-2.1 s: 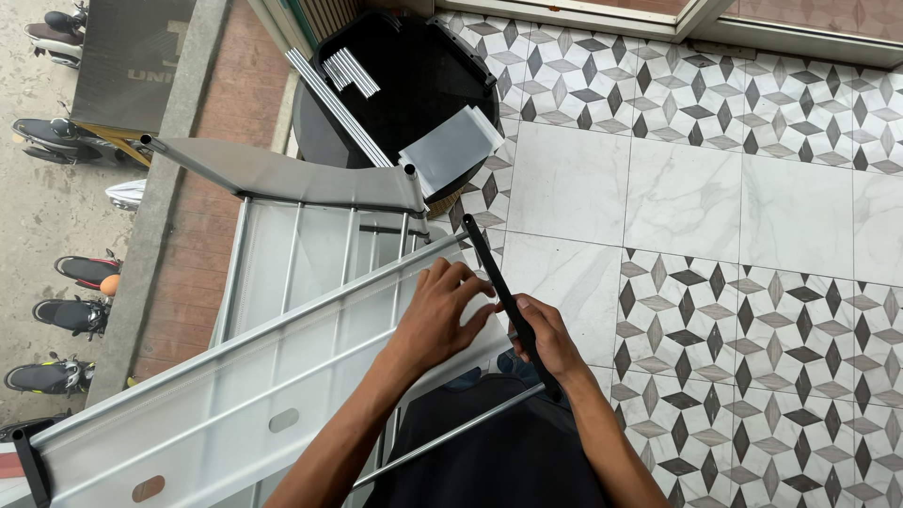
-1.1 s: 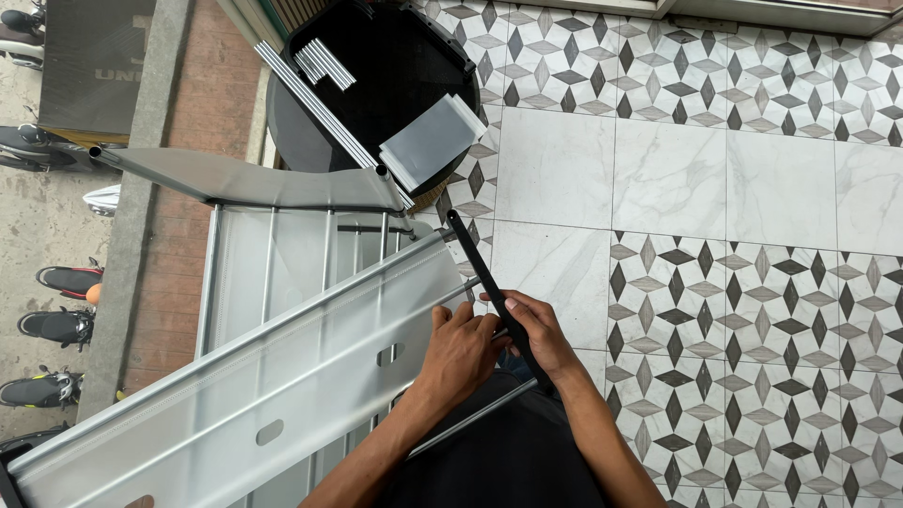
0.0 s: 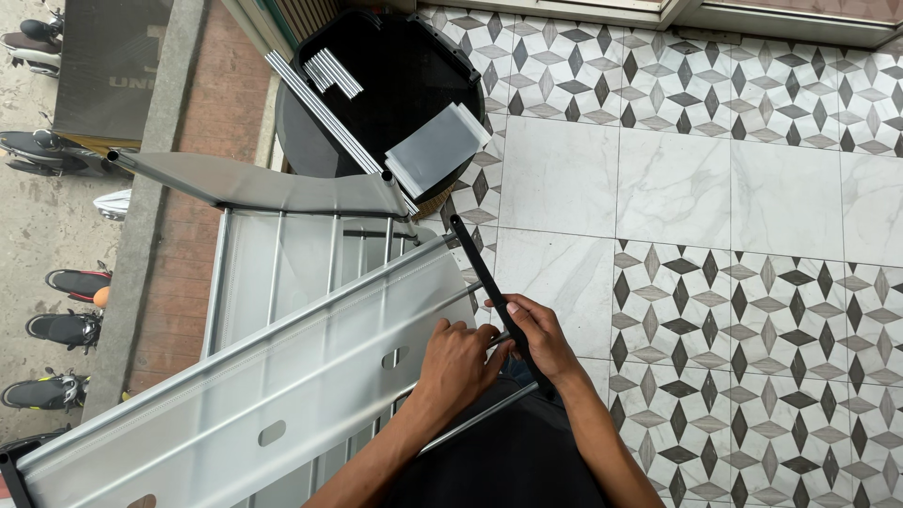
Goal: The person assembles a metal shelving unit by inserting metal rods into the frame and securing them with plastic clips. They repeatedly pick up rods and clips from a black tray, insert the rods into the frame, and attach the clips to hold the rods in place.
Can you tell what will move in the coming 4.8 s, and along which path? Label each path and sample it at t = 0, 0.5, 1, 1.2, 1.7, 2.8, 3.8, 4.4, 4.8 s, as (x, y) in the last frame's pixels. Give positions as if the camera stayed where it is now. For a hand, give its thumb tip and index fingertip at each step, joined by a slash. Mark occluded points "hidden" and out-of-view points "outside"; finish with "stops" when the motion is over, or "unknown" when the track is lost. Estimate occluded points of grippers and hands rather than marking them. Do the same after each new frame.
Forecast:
left hand: (511, 343)/(491, 344) (475, 300)/(464, 282) (481, 296)/(472, 289) (484, 296)/(473, 290) (480, 296)/(467, 299) (456, 250)/(447, 251) (454, 249)/(444, 257) (458, 252)/(454, 252) (459, 251)/(453, 253)
right hand: (510, 303)/(488, 304) (499, 301)/(482, 298) (494, 285)/(485, 300) (496, 284)/(487, 302) (495, 283)/(487, 302) (468, 255)/(465, 245) (467, 251)/(457, 220) stops

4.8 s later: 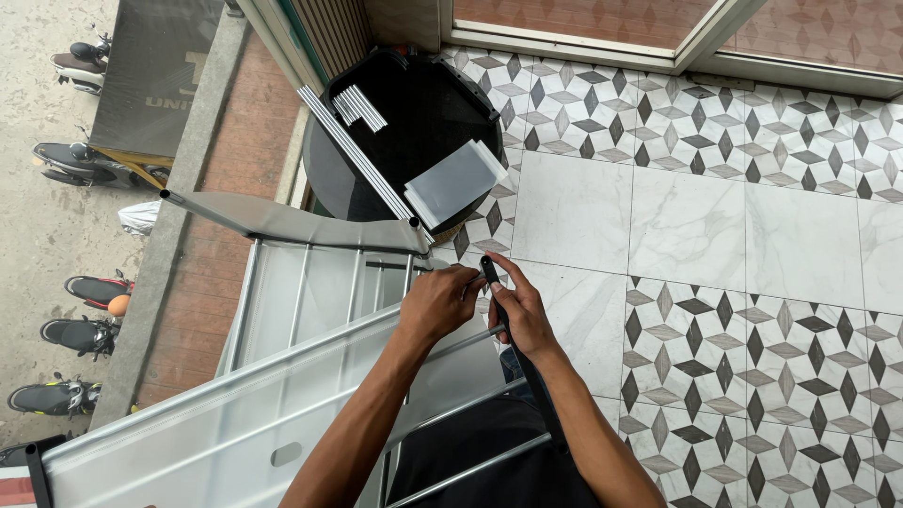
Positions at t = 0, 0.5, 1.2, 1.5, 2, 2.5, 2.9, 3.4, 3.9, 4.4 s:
left hand: (481, 281)/(475, 283) (482, 281)/(474, 279) (474, 277)/(469, 262) (494, 336)/(486, 319) (494, 332)/(486, 326) (492, 332)/(481, 335) (491, 333)/(476, 340) (494, 335)/(486, 334) (499, 333)/(489, 332) (496, 329)/(480, 336)
right hand: (495, 283)/(487, 252) (495, 283)/(488, 253) (504, 301)/(493, 284) (507, 311)/(491, 295) (505, 311)/(490, 295) (504, 311)/(490, 295) (505, 311)/(491, 295) (504, 311)/(491, 296) (508, 310)/(493, 295) (510, 312)/(499, 296)

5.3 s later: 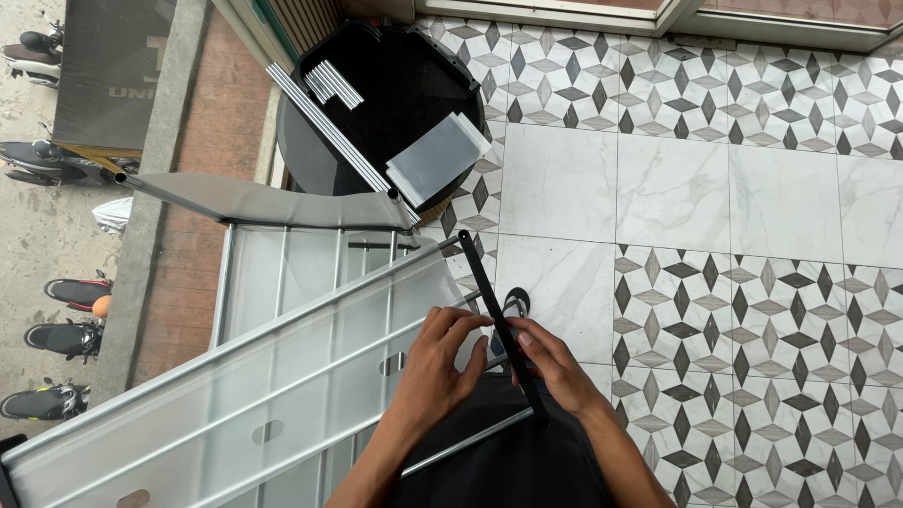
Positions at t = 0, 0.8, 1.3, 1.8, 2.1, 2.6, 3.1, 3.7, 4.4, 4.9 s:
black plastic side bracket: (502, 326) (504, 323) (505, 323) (505, 321) (509, 316) (502, 311) stops
translucent shelf panel with metal rods: (262, 398) (267, 399) (268, 400) (272, 397) (280, 390) (276, 394) (273, 397) (271, 398) (272, 402) (271, 408)
left hand: (483, 347)/(486, 326) (509, 363)/(504, 358) (506, 362)/(504, 358) (509, 363)/(503, 342) (530, 425)/(527, 395) (537, 409)/(527, 388) (533, 402)/(522, 391) (525, 404)/(520, 390) (528, 402)/(517, 388) (539, 402)/(531, 391)
right hand: (522, 330)/(499, 320) (522, 339)/(500, 331) (523, 341)/(503, 332) (536, 353)/(507, 348) (558, 346)/(519, 346) (551, 335)/(512, 342) (545, 334)/(517, 366) (544, 333)/(522, 364) stops

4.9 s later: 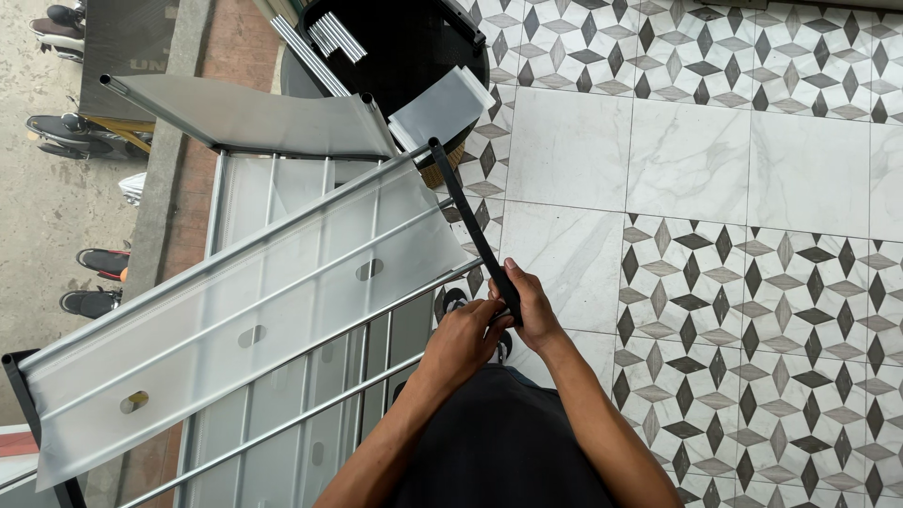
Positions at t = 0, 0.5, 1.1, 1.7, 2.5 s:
left hand: (508, 320)/(502, 312) (507, 320)/(495, 316) (510, 324)/(498, 311) (484, 271)/(477, 262) (485, 271)/(476, 270)
right hand: (515, 257)/(501, 293) (515, 256)/(500, 292) (501, 265)/(498, 298) (495, 275)/(486, 267) (503, 275)/(492, 274)

